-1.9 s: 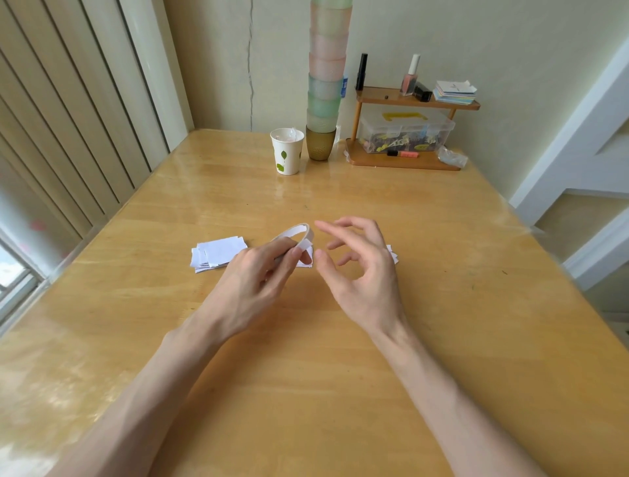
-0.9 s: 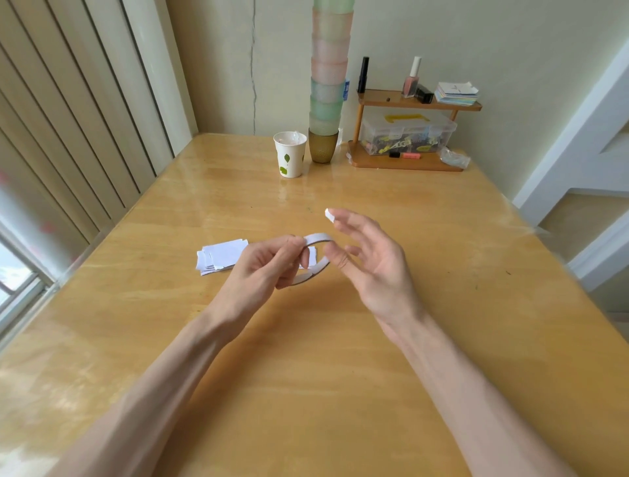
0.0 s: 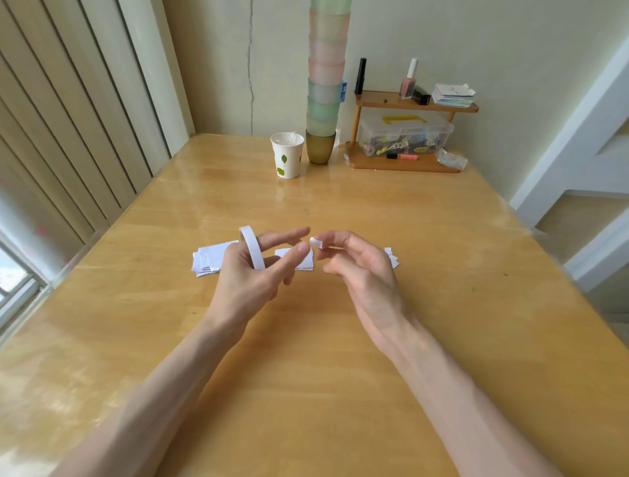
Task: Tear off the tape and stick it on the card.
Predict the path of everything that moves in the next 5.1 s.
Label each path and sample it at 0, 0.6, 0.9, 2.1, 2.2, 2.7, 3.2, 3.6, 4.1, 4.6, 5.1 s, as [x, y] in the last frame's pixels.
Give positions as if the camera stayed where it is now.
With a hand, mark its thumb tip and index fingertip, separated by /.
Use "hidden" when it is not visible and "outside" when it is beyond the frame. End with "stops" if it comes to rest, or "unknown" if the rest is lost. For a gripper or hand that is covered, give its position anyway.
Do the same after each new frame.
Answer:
white double-sided tape roll: [252, 249] [246, 247] [242, 246] [268, 251] [269, 252] [269, 253] [261, 248] [244, 243] [236, 240] [229, 239] [221, 236]
small piece of double-sided tape: [316, 242] [311, 249] [303, 246] [320, 247] [321, 247] [323, 248] [316, 241] [297, 233] [288, 228] [278, 226] [272, 222]
small white tape backing scrap: hidden hidden hidden hidden hidden [325, 247] [340, 239] [373, 256] [363, 253] stops
cartoon-printed card with white back: [297, 260] [297, 260] [297, 260] [297, 260] [297, 260] [297, 260] [297, 260] [297, 260] [297, 260] [287, 261] [305, 247]
left hand: [305, 244]/[308, 233] [304, 247]/[301, 255] [297, 244]/[292, 255] [298, 240]/[313, 264] [301, 242]/[316, 266] [304, 244]/[317, 261] [292, 236]/[310, 253] [272, 231]/[284, 251] [263, 230]/[279, 243] [258, 229]/[271, 245] [253, 227]/[269, 235]
right hand: [331, 267]/[314, 247] [322, 272]/[310, 253] [318, 285]/[298, 247] [325, 253]/[327, 254] [326, 254]/[327, 254] [330, 256]/[328, 256] [347, 248]/[347, 248] [376, 264]/[376, 259] [381, 258]/[374, 248] [296, 264]/[300, 260] [323, 241]/[319, 238]

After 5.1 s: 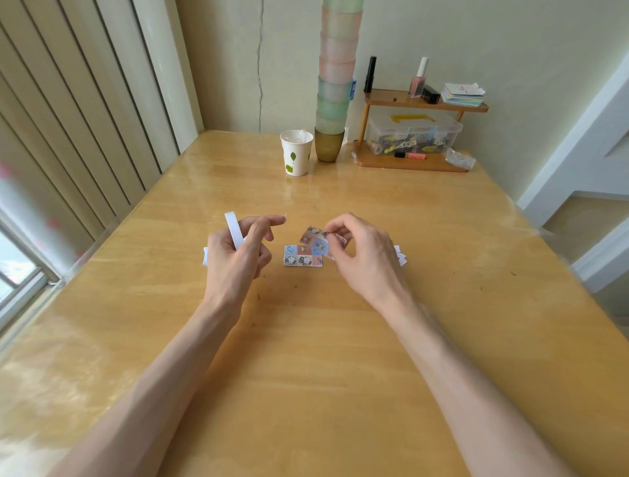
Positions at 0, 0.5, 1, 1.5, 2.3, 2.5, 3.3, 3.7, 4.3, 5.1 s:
white double-sided tape roll: [234, 231] [244, 234] [273, 244] [270, 242] [270, 245] [241, 233] [271, 256] [273, 257] stops
small piece of double-sided tape: [284, 218] [294, 225] [321, 245] [323, 246] [326, 243] [338, 253] [326, 270] [325, 268] [322, 276] [323, 277]
cartoon-printed card with white back: [318, 242] [320, 285] stops
left hand: [265, 223]/[281, 231] [271, 232]/[283, 242] [303, 247]/[321, 256] [301, 246]/[317, 255] [299, 246]/[314, 246] [271, 235]/[282, 219] [317, 292]/[311, 274] [316, 290]/[307, 273] [316, 290]/[307, 273] [316, 292]/[311, 287]
right hand: [333, 238]/[329, 235] [317, 282]/[319, 268] [340, 264]/[321, 250] [333, 254]/[329, 253] [335, 243]/[335, 248] [342, 250]/[341, 254] [330, 265]/[332, 270] [330, 261]/[331, 269] [327, 269]/[327, 280] [329, 274]/[327, 284]

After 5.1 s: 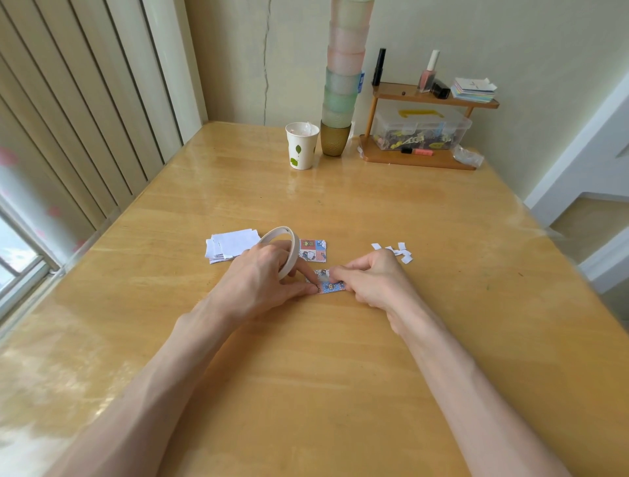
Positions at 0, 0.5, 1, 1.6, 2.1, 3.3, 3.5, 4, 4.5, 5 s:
left hand: [319, 287]/[315, 282] [318, 286]/[324, 279] [319, 285]/[326, 277] [317, 286]/[325, 278] [316, 287]/[313, 282] [317, 287]/[324, 280] [318, 286]/[325, 279] [319, 287]/[327, 280] [325, 284]/[310, 275] [324, 284]/[310, 271]
right hand: [333, 269]/[331, 280] [332, 271]/[333, 282] [335, 271]/[334, 283] [339, 256]/[340, 268] [335, 263]/[331, 279] [322, 270]/[330, 268] [322, 270]/[330, 266] [325, 272]/[332, 264] [328, 271]/[330, 266] [327, 259]/[332, 256]

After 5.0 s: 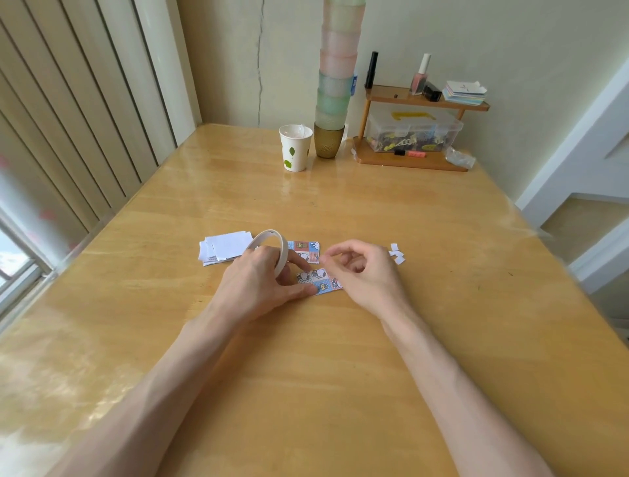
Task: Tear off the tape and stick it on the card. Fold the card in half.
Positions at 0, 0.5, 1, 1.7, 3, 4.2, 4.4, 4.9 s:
white double-sided tape roll: [269, 253] [262, 251] [237, 236] [260, 234] [253, 244] [256, 253] stops
cartoon-printed card with white back: [319, 281] [311, 284] [310, 293] stops
cartoon-printed card with white back: [304, 251] [300, 252] [298, 254] [304, 253] [312, 285] stops
left hand: [317, 285]/[303, 273] [308, 285]/[290, 284] [284, 250]/[274, 256] [298, 253]/[299, 254] [288, 272]/[284, 270] [285, 288]/[281, 288] stops
right hand: [320, 261]/[325, 258] [303, 257]/[307, 244] [300, 256]/[306, 249] [332, 223]/[322, 251] [314, 269]/[316, 272] stops

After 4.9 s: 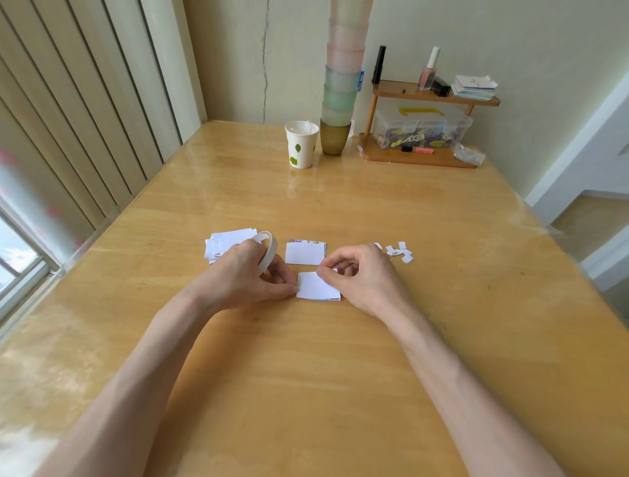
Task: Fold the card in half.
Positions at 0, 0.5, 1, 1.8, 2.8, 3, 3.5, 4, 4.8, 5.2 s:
white double-sided tape roll: [263, 252] [264, 252] [266, 252] [266, 252] [263, 251] [263, 251] [262, 251] [266, 251] [275, 239] [276, 237]
cartoon-printed card with white back: [320, 297] hidden hidden hidden hidden hidden [318, 288] [318, 288] [328, 252] [331, 246]
cartoon-printed card with white back: [318, 285] [319, 287] [319, 287] [320, 286] [318, 288] [318, 288] [318, 288] [317, 288] [327, 253] [329, 247]
left hand: [294, 287]/[286, 291] [293, 287]/[287, 291] [296, 287]/[296, 285] [296, 285]/[297, 284] [295, 287]/[289, 286] [295, 287]/[288, 284] [307, 286]/[288, 281] [312, 293]/[297, 272] [316, 250]/[300, 270] [320, 244]/[312, 263]
right hand: [322, 270]/[323, 275] [320, 272]/[322, 276] [321, 272]/[323, 277] [320, 274]/[323, 275] [316, 274]/[321, 275] [317, 275]/[320, 275] [316, 278]/[318, 269] [317, 295]/[319, 273] [327, 251]/[331, 259] [331, 242]/[334, 252]

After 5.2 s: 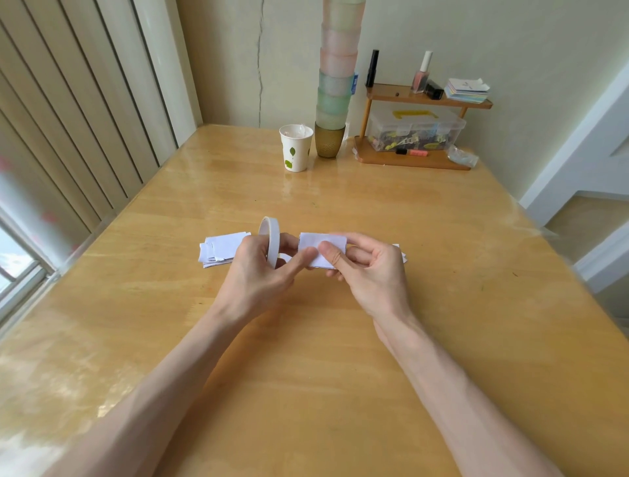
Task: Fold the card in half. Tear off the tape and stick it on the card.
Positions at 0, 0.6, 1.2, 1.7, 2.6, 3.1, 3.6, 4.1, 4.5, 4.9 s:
white double-sided tape roll: [269, 241] [272, 242] [265, 238] [271, 243] [204, 212] [184, 211] [280, 255] [316, 250] [329, 242] [326, 239]
cartoon-printed card with white back: [322, 250] [323, 248] [311, 248] [318, 249] [303, 237] [232, 243] [224, 244] stops
cartoon-printed card with white back: [322, 250] [323, 248] [311, 248] [318, 249] [303, 237] [232, 243] [224, 244] stops
left hand: [313, 247]/[305, 266] [314, 241]/[307, 255] [306, 233]/[295, 254] [317, 244]/[304, 257] [251, 206]/[251, 204] [232, 219]/[230, 207] [300, 288]/[309, 294] [319, 274]/[340, 271] [324, 265]/[346, 246] [327, 260]/[341, 251]
right hand: [324, 245]/[328, 255] [324, 239]/[332, 258] [315, 250]/[316, 255] [326, 241]/[327, 249] [322, 232]/[323, 229] [243, 221]/[252, 221] [295, 230]/[282, 224] [338, 227]/[327, 222] [354, 217]/[340, 214] [346, 223]/[341, 219]

